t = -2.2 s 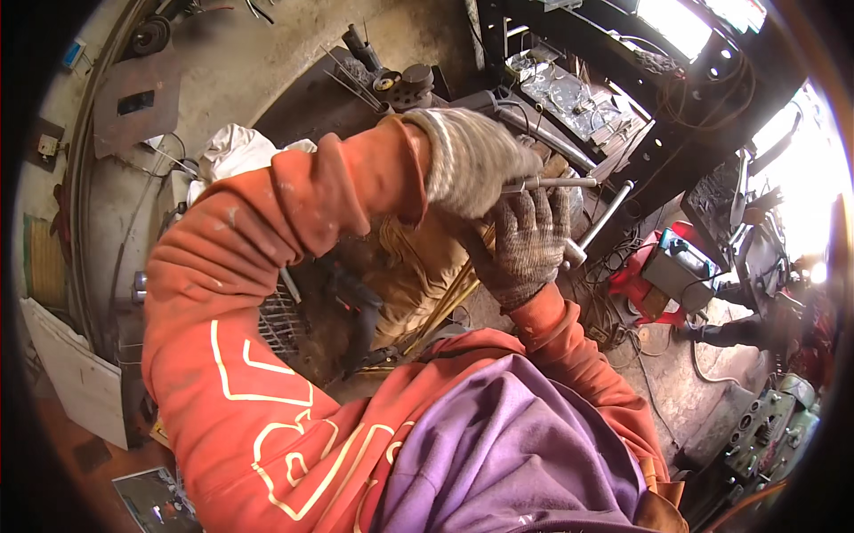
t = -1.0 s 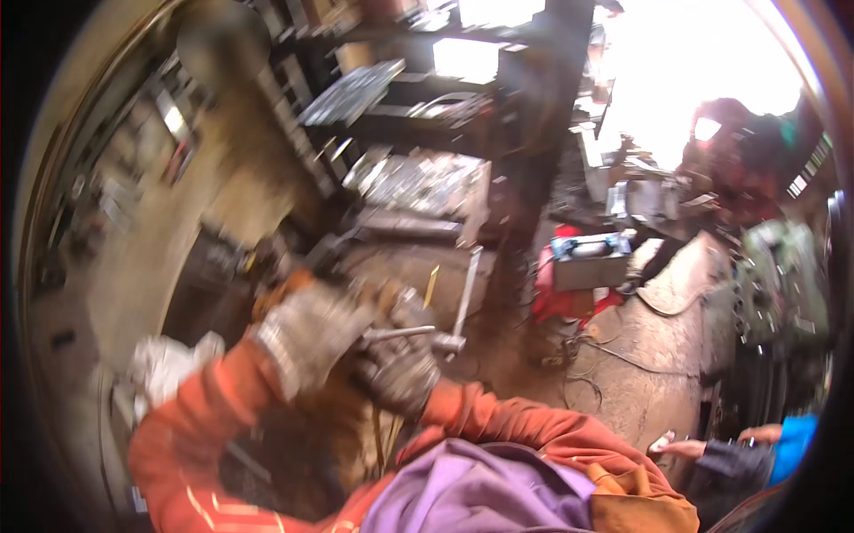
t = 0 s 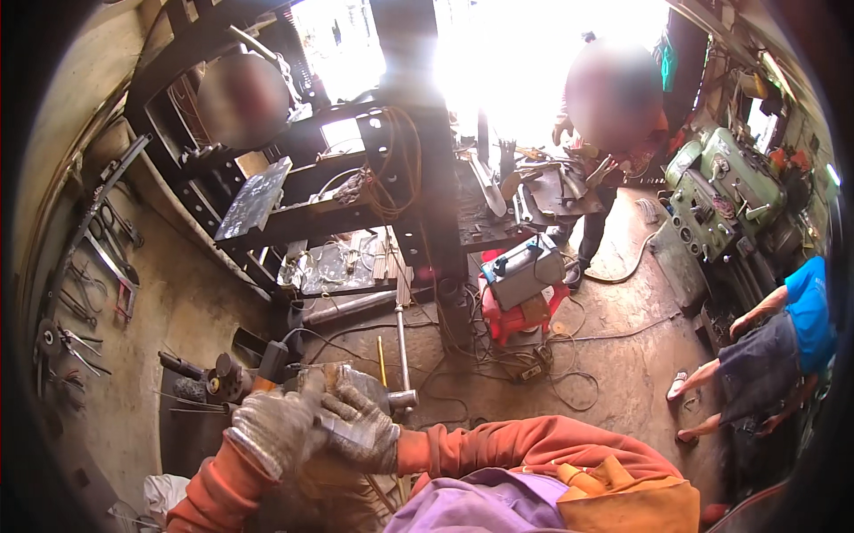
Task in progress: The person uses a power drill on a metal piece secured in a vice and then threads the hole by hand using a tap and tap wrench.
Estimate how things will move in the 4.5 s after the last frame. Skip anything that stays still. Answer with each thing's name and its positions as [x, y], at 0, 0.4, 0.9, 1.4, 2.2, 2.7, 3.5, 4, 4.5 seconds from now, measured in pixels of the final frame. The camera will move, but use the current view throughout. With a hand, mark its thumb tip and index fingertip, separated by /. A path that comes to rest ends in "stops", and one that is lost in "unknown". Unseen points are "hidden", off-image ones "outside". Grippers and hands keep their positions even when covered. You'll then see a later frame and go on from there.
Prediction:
steel tap wrench: [307, 418] [314, 417] [319, 415] [319, 398] [318, 415] [318, 397] [313, 414] [319, 415] [311, 502]
left hand: [322, 428]/[317, 378] [324, 428]/[330, 396] [311, 424]/[321, 399] [306, 412]/[308, 394] [315, 413]/[319, 396] [320, 402]/[316, 410] [326, 416]/[318, 429] [324, 408]/[314, 428] [296, 486]/[307, 494]
right hand: [342, 448]/[323, 431] [342, 451]/[322, 426] [345, 447]/[321, 423] [337, 436]/[319, 415] [337, 445]/[310, 421] [337, 443]/[322, 425] [341, 442]/[324, 424] [345, 450]/[327, 436] [395, 356]/[403, 325]

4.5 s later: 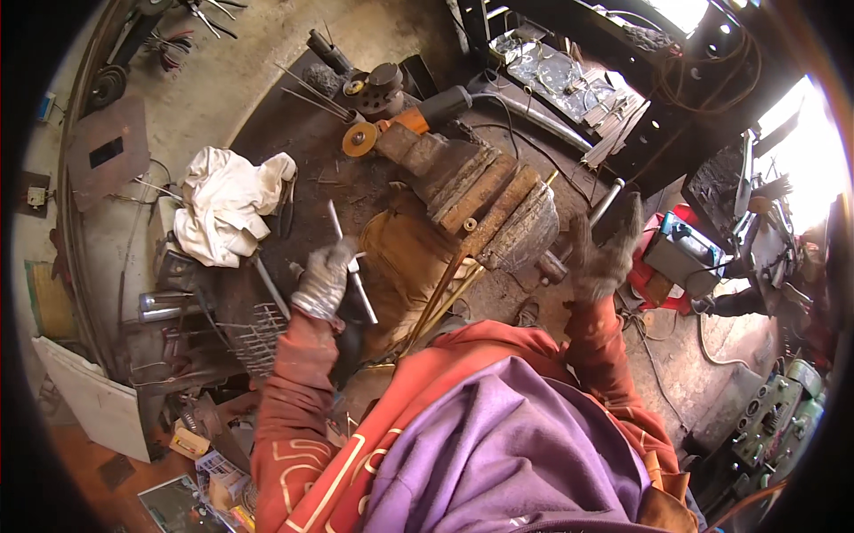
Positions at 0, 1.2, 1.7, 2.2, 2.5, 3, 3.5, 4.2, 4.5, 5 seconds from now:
steel tap wrench: [352, 263] [376, 274] stops
brass rod frame: [435, 296] [441, 334] [441, 351] [539, 381] [587, 392] [594, 358] [526, 334] [461, 302] [459, 275] [471, 263]
steel vice handle: [595, 215] [595, 215] [595, 215] [595, 215] [595, 215] [595, 215] [595, 215] [572, 251] [586, 234] [579, 242]
left hand: [354, 242]/[356, 254] [455, 331]/[460, 328] [452, 429]/[450, 419] [489, 333]/[503, 340] [600, 290]/[603, 298] [657, 312]/[658, 315] [521, 350]/[530, 346] [455, 333]/[458, 321] [453, 309]/[460, 293] [455, 295]/[465, 273]
right hand: [576, 215]/[611, 200] [459, 321]/[465, 289] [524, 270]/[525, 282] [676, 403]/[659, 405] [571, 460]/[588, 449] [513, 420]/[525, 404] [571, 342]/[576, 328] [577, 222]/[577, 212] [620, 215]/[618, 193] [593, 224]/[587, 207]

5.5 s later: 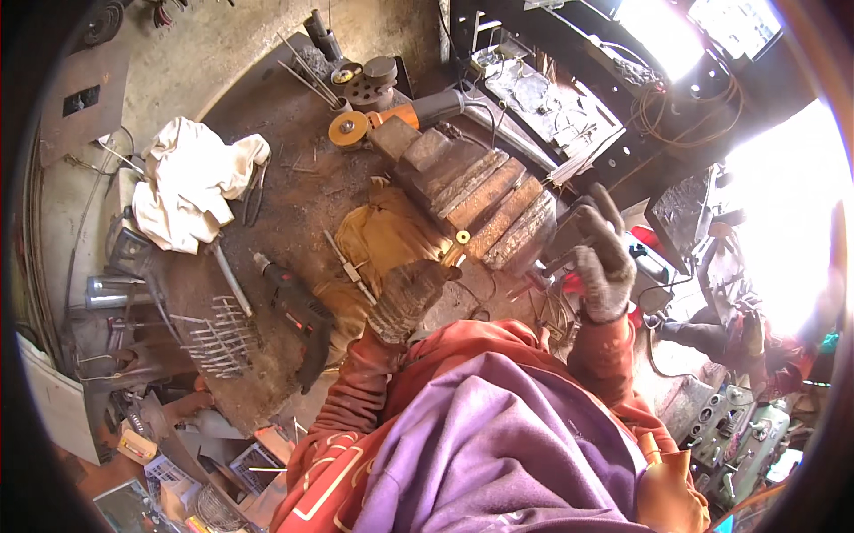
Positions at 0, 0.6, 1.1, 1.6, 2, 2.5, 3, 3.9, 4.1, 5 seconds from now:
brass rod frame: [447, 260] [457, 254] [464, 247] [465, 243] [462, 246] [458, 244] [457, 250] [455, 251] [455, 251] [462, 257]
steel vice handle: [567, 259] [503, 308] [503, 308] [501, 308] [497, 308] [571, 241] [506, 302] [535, 310] [539, 302] [508, 313]
left hand: [448, 282]/[452, 269] [452, 286]/[461, 269] [461, 273]/[463, 261] [457, 276]/[458, 260] [457, 277]/[460, 256] [455, 262]/[455, 261] [458, 257]/[458, 270] [465, 259]/[463, 253] [467, 254]/[465, 251] [478, 259]/[481, 248]
right hand: [579, 253]/[585, 210] [512, 198]/[522, 175] [504, 188]/[512, 185] [568, 260]/[562, 250] [484, 329]/[479, 307] [587, 221]/[590, 205] [523, 295]/[492, 294] [515, 326]/[516, 311] [520, 322]/[517, 309] [550, 281]/[530, 280]

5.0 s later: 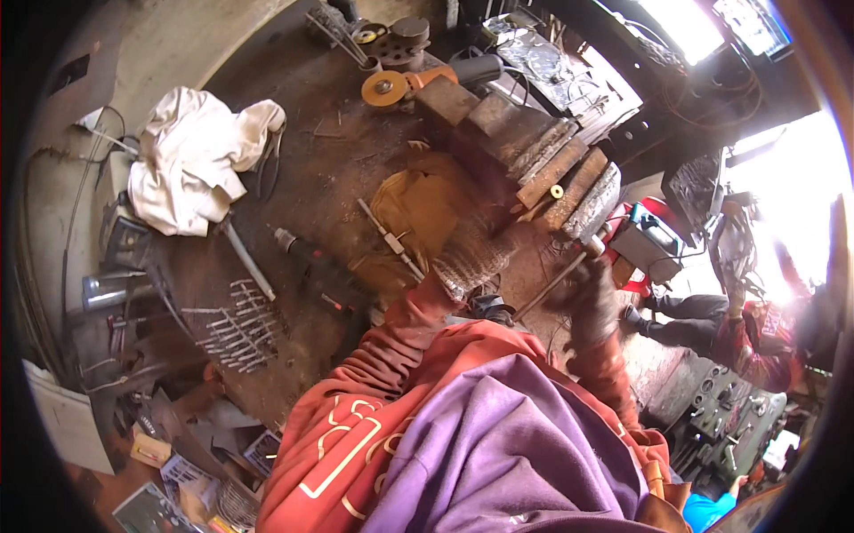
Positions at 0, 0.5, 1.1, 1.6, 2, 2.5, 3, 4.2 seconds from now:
brass rod frame: [514, 227] [487, 263] stops
steel vice handle: [554, 282] [550, 275] [603, 217] stops
dark power drill: [331, 281] [331, 281] [308, 284] [320, 318] [382, 390] [679, 342] [755, 142] [716, 127]
left hand: [532, 228]/[530, 218] [334, 236]/[316, 236] [301, 255]/[268, 269] [309, 284]/[297, 295] [321, 368]/[326, 345] [565, 323]/[556, 212] [676, 223]/[681, 101] [656, 200]/[660, 119]
right hand: [592, 251]/[569, 249] [596, 224]/[589, 223] [603, 166]/[604, 153] [659, 225]/[658, 202] [436, 417]/[429, 369] [695, 329]/[740, 283] [754, 180]/[753, 120] [761, 163]/[757, 142]

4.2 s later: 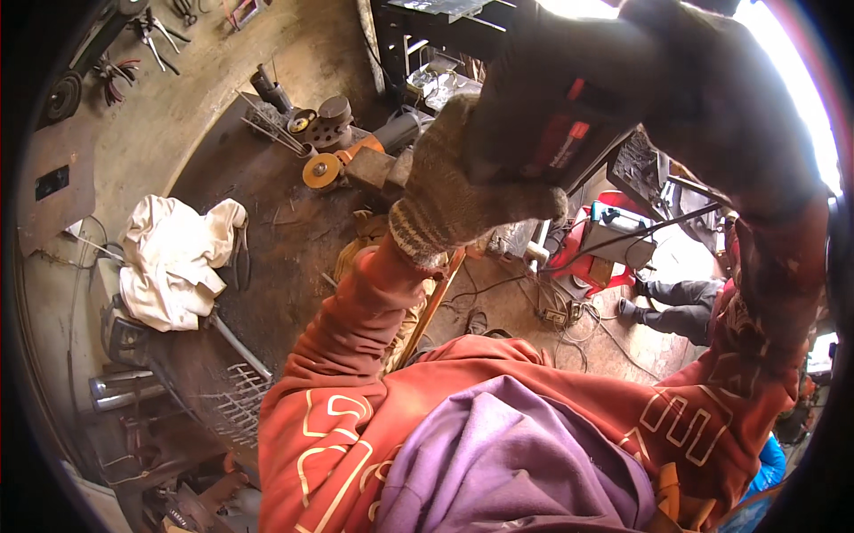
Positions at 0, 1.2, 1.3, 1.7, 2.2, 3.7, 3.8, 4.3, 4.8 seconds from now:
steel tap wrench: [334, 284] [365, 296] [366, 292] [378, 248] [465, 190] [497, 203] [497, 203] [466, 224] [468, 230]
dark power drill: [560, 107] [339, 359] [341, 350] [347, 325] [324, 307] stops
left hand: [552, 195]/[538, 122] [329, 387]/[299, 350] [329, 379]/[303, 343] [324, 321]/[316, 301] [452, 195]/[442, 160] [485, 163]/[473, 140] [487, 184]/[469, 159] [479, 263]/[467, 226] [462, 198]/[444, 219]
right hand: [639, 113]/[631, 95] [376, 308]/[378, 300] [378, 308]/[385, 298] [379, 252]/[370, 250] [486, 213]/[477, 208] [493, 178]/[485, 143] [482, 177]/[467, 141] [438, 196]/[423, 186] [494, 250]/[457, 241]

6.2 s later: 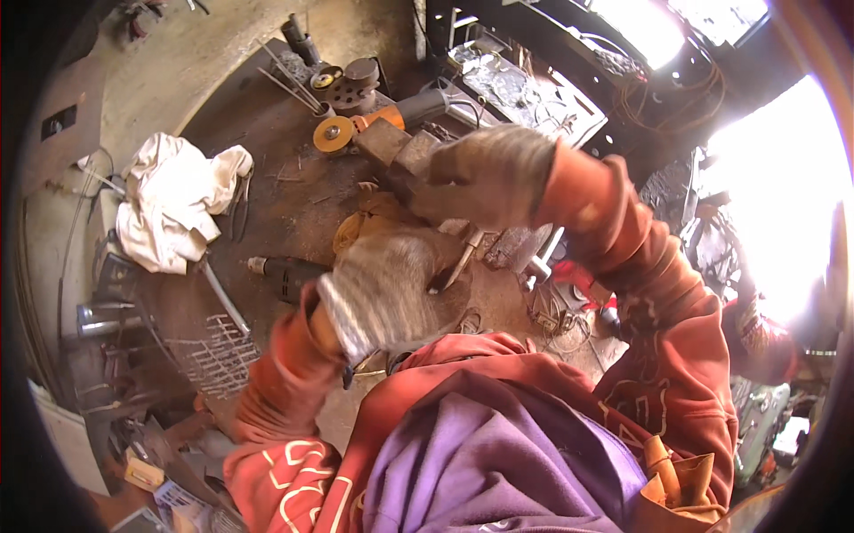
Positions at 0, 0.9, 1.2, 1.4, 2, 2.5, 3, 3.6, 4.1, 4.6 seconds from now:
steel tap wrench: [474, 240] [501, 223] [505, 219] [498, 226] [462, 224] [466, 239] [509, 222] [505, 189] [501, 216] [508, 210]
left hand: [463, 286]/[457, 256] [514, 163]/[525, 152] [567, 143]/[573, 132] [515, 177]/[502, 140] [473, 244]/[418, 194] [421, 209]/[434, 176] [529, 134]/[566, 128] [525, 266]/[517, 211] [446, 141]/[471, 111] [579, 271]/[568, 213]
right hand: [426, 208]/[444, 189] [492, 222]/[492, 247] [501, 202]/[483, 230] [527, 136]/[528, 122] [435, 166]/[433, 151] [495, 231]/[473, 223] [505, 198]/[488, 221] [423, 128]/[418, 112] [506, 247]/[513, 161] [428, 111]/[407, 81]

